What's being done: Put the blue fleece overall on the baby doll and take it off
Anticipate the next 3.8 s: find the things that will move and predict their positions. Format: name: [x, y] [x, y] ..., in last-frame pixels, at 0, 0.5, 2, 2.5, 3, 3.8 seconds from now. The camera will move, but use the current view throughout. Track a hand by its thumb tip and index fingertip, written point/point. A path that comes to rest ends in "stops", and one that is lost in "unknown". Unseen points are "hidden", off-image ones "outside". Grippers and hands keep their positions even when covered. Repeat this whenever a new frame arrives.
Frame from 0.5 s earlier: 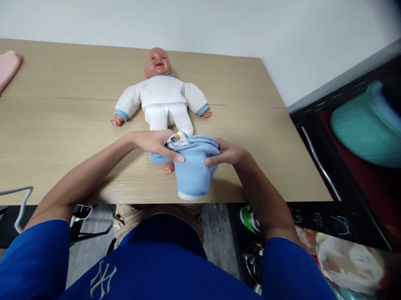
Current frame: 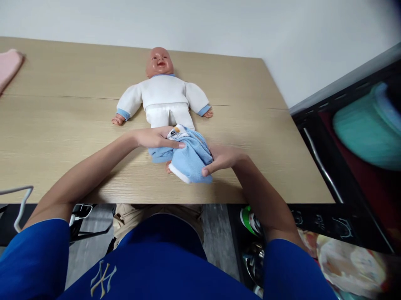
blue fleece overall: [187, 155] [186, 147] [188, 154] [183, 144] [181, 135] [168, 139]
left hand: [187, 150]/[181, 154] [180, 156]/[176, 157] [177, 157]/[180, 143] [179, 150]/[180, 137] [183, 147]/[179, 137] [150, 140]/[147, 137]
right hand: [202, 177]/[180, 156] [195, 145]/[188, 146] [193, 159]/[193, 154] [192, 153]/[198, 142] [191, 142]/[190, 135] [185, 122]/[188, 122]

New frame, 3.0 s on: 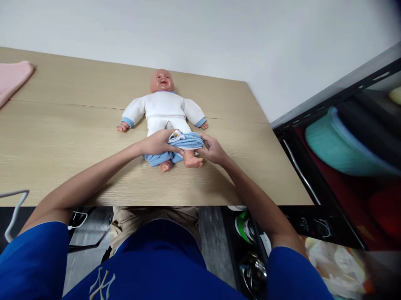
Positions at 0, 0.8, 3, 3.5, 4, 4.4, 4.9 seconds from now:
blue fleece overall: [182, 142] [170, 145] [167, 127] [166, 130] [167, 130] [166, 131] [163, 139]
baby doll in white top: [165, 112] [165, 113] [168, 114] [167, 116] [168, 116] [167, 116] [163, 123]
left hand: [184, 153]/[180, 144] [155, 146]/[151, 143] [147, 114]/[145, 117] [145, 115]/[142, 120] [147, 125]/[146, 123] [145, 119]/[146, 119] [141, 119]/[140, 120]
right hand: [191, 149]/[190, 143] [186, 131]/[187, 131] [192, 112]/[191, 121] [189, 117]/[188, 123] unknown

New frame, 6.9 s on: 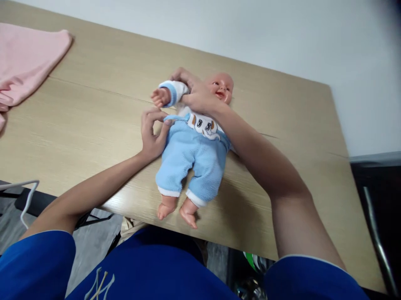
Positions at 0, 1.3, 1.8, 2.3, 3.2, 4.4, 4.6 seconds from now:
blue fleece overall: [194, 154] [192, 149] [192, 148] [193, 147] [193, 146] [197, 156] [197, 161]
baby doll in white top: [200, 135] [198, 130] stops
left hand: [168, 123]/[167, 119] [172, 97]/[167, 101] [187, 95]/[179, 101] [192, 95]/[189, 101] [191, 105]/[191, 96] [246, 141]/[247, 142] [245, 142]/[250, 144]
right hand: [168, 100]/[162, 90] [194, 110]/[195, 107] [199, 109]/[209, 109] [200, 111]/[210, 108] [233, 145]/[245, 130] [248, 126]/[263, 117] [234, 135]/[250, 127]

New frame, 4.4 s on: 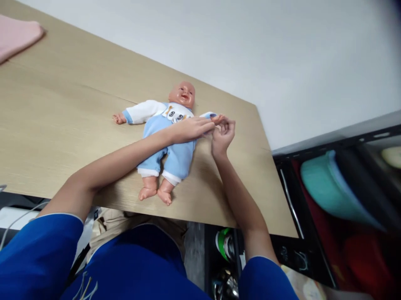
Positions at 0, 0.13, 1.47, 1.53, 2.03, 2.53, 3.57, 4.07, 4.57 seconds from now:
blue fleece overall: [172, 148] [173, 153] [169, 143] [169, 143] [170, 142] [168, 144] [171, 140] stops
left hand: [208, 133]/[209, 135] [207, 133]/[211, 137] [198, 120]/[196, 119] [199, 121]/[196, 120] [194, 112]/[197, 110] [190, 111]/[194, 107] [186, 109]/[180, 108] [157, 116]/[149, 119] unknown
right hand: [209, 124]/[218, 119] [200, 131]/[210, 125] [206, 127]/[204, 133] [206, 127]/[204, 133] [204, 117]/[201, 124] [200, 110]/[195, 121] [197, 139]/[196, 138] [201, 128]/[199, 132] [195, 131]/[195, 139]

